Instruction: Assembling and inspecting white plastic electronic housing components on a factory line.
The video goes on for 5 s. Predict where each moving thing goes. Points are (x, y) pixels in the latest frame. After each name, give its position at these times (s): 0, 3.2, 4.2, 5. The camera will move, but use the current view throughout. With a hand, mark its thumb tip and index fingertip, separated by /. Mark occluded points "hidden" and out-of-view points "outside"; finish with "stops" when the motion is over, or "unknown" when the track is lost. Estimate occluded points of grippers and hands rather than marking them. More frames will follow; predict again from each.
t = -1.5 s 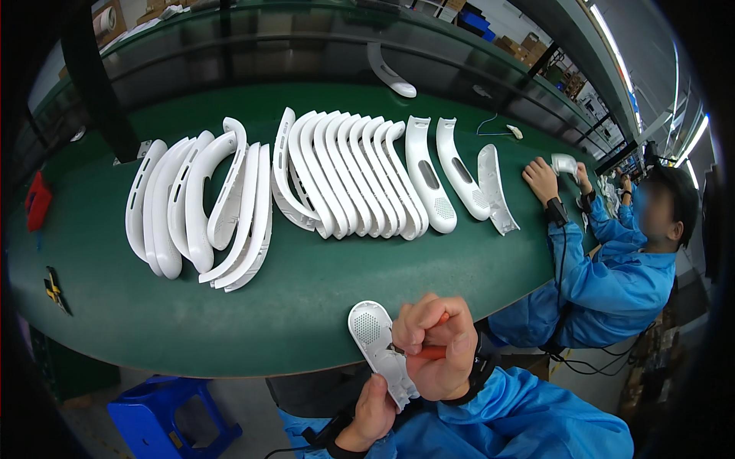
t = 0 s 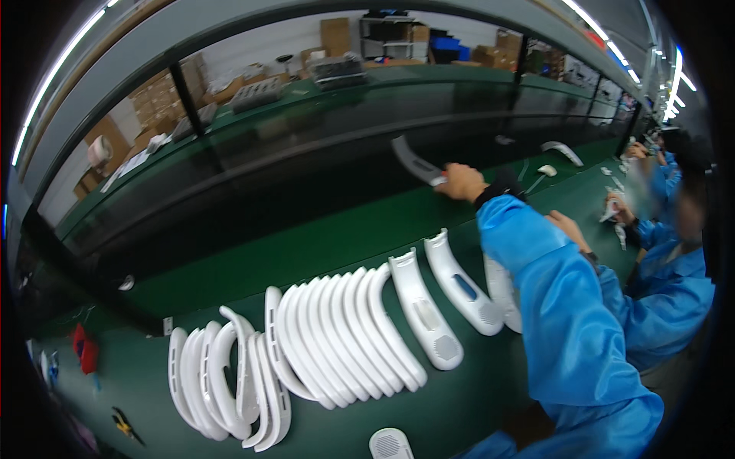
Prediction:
white curved housing shell with grille: (393, 450) (414, 448) (396, 444) (396, 443)
white curved housing shell with grille: (416, 164) hidden (504, 298) (504, 298)
left hand: outside outside/(438, 458) outside outside
right hand: (440, 188)/(447, 176) (591, 307)/(562, 301) outside outside

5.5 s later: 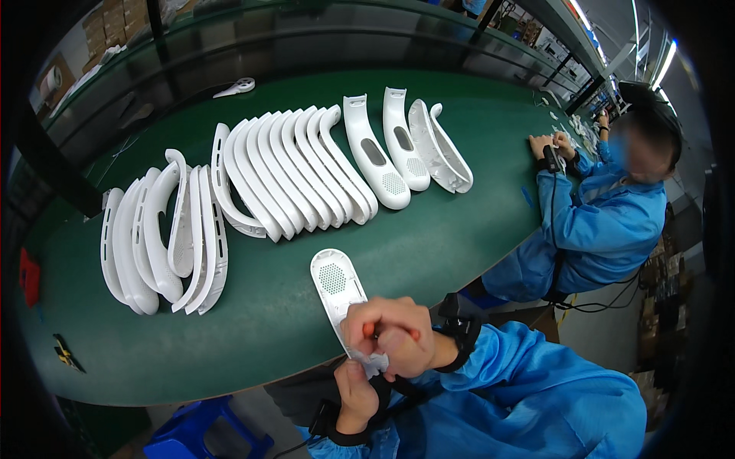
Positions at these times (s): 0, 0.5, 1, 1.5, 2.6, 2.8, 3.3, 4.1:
white curved housing shell with grille: (343, 310) (347, 309) (349, 309) (350, 309) (348, 312) (350, 312) (385, 315) (380, 312)
orange-handled cutting pliers: (379, 334) (374, 321) (373, 321) (379, 320) (376, 339) (429, 302) (431, 336) (409, 326)
left hand: (347, 361)/(382, 347) (339, 360)/(381, 342) (338, 361)/(387, 347) (340, 363)/(387, 349) (347, 365)/(374, 345) (352, 357)/(389, 349) (413, 382)/(386, 344) (405, 383)/(374, 334)
right hand: (376, 332)/(353, 337) (395, 294)/(358, 301) (407, 289)/(370, 299) (418, 280)/(380, 294) (394, 321)/(370, 316) (406, 292)/(392, 285) (407, 355)/(373, 320) (398, 344)/(367, 309)

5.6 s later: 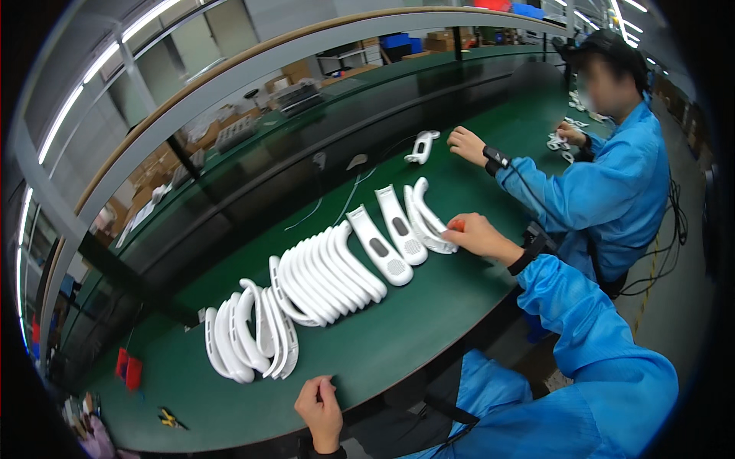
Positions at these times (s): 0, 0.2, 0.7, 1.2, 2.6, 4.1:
white curved housing shell with grille: (430, 213) (452, 209) (428, 366) (409, 391) (399, 378) (402, 376)
orange-handled cutting pliers: (451, 231) (480, 212) (467, 298) (397, 327) (392, 358) (398, 354)
left hand: (324, 382)/(329, 381) (326, 378)/(331, 377) (352, 392)/(355, 371) (389, 403)/(435, 388) (389, 389)/(435, 379) (396, 389)/(438, 375)
right hand: (450, 234)/(454, 231) (475, 220)/(470, 216) (466, 321)/(450, 322) (398, 327)/(393, 332) (397, 343)/(382, 359) (407, 343)/(389, 339)

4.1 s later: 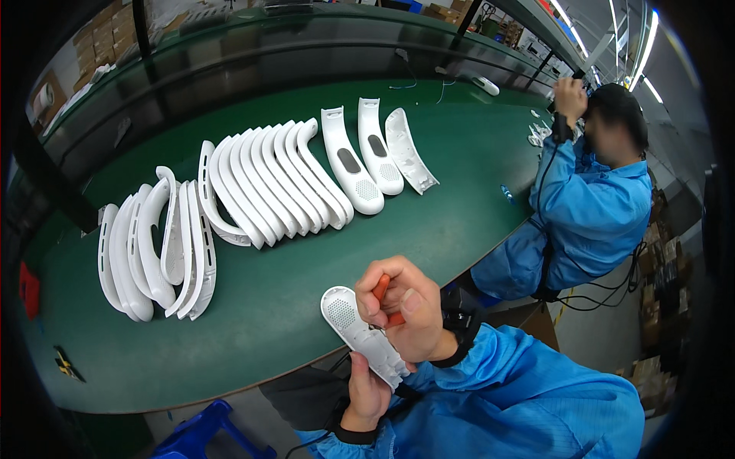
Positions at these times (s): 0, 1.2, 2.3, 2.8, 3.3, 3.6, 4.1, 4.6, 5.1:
white curved housing shell with grille: (364, 337) (362, 336) (362, 339) (340, 308) stops
orange-handled cutting pliers: (385, 308) (390, 309) (377, 308) (378, 298) (372, 315) (374, 318) (367, 328) (376, 317) (378, 314)
left hand: (343, 351)/(393, 337) (344, 355)/(376, 330) (354, 363)/(387, 351) (343, 352)/(387, 344) (347, 357)/(386, 356) (350, 357)/(385, 358) (350, 359)/(375, 343) (345, 361)/(356, 331) (349, 360)/(363, 331)
right hand: (413, 294)/(365, 283) (423, 296)/(381, 284) (392, 332)/(359, 302) (417, 260)/(352, 280) (400, 291)/(352, 316) (396, 298)/(352, 318) (393, 327)/(350, 335) (412, 295)/(362, 300) (416, 291)/(368, 294)

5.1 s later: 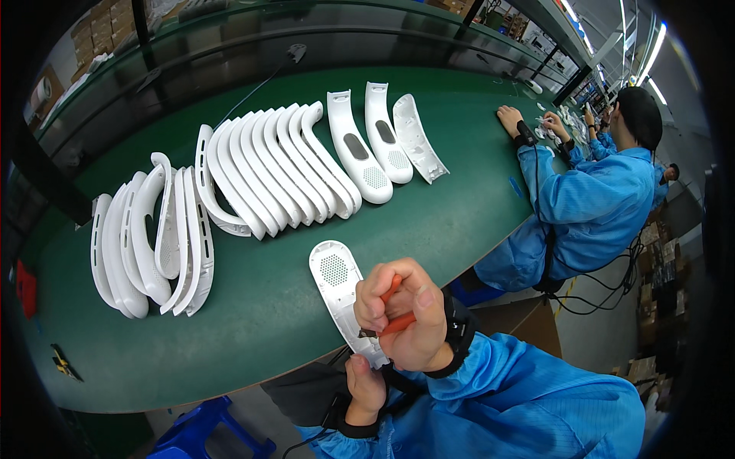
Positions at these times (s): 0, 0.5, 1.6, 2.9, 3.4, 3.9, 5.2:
white curved housing shell with grille: (346, 303) (346, 302) (394, 306) (380, 351) (383, 337) (389, 329) (420, 356)
orange-handled cutting pliers: (389, 313) (386, 328) (440, 302) (419, 362) (421, 360) (422, 363) (512, 378)
left hand: (353, 357)/(366, 325) (353, 358)/(367, 328) (404, 369)/(385, 325) (371, 355)/(342, 325) (384, 342)/(349, 306) (408, 359)/(387, 325) (418, 384)/(411, 355)
right hand: (432, 289)/(378, 291) (427, 321)/(372, 314) (427, 312)/(383, 293) (400, 382)/(370, 352) (397, 372)/(375, 322) (396, 372)/(386, 305) (439, 422)/(473, 354)

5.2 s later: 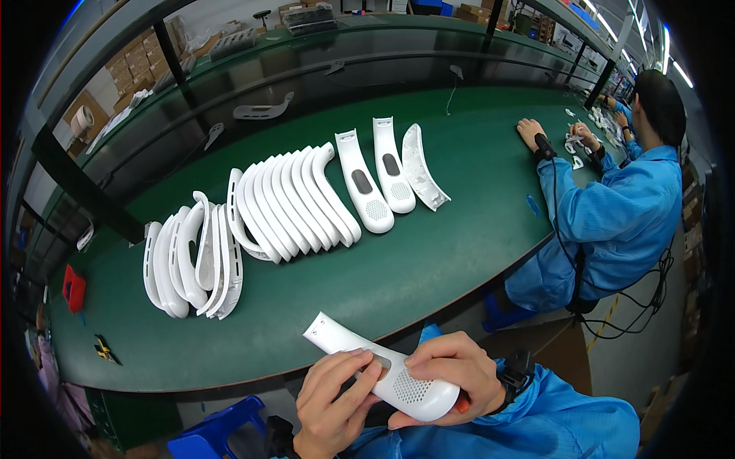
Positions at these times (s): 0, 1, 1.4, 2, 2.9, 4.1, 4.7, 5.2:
white curved housing shell with grille: (382, 367) (385, 362) (385, 345) (389, 330) (330, 105) (413, 69) stops
orange-handled cutting pliers: (462, 403) (474, 365) (445, 324) (438, 313) (376, 127) (475, 103) (521, 211) hidden
white curved housing shell with slots: (264, 111) (264, 111) (264, 111) (264, 111) (264, 111) (450, 100) (520, 135) hidden
left hand: (387, 392)/(378, 365) (388, 391)/(374, 367) (368, 377)/(366, 353) (353, 361)/(358, 344) (284, 329)/(283, 316) (290, 337)/(278, 317) (278, 353)/(284, 345) (317, 373)/(320, 355)
right hand: (391, 428)/(415, 371) (412, 393)/(429, 329) (404, 336)/(396, 313) (402, 328)/(381, 294) (347, 110)/(346, 121) (475, 103)/(473, 103) (507, 179)/(504, 180) (383, 347)/(378, 347)

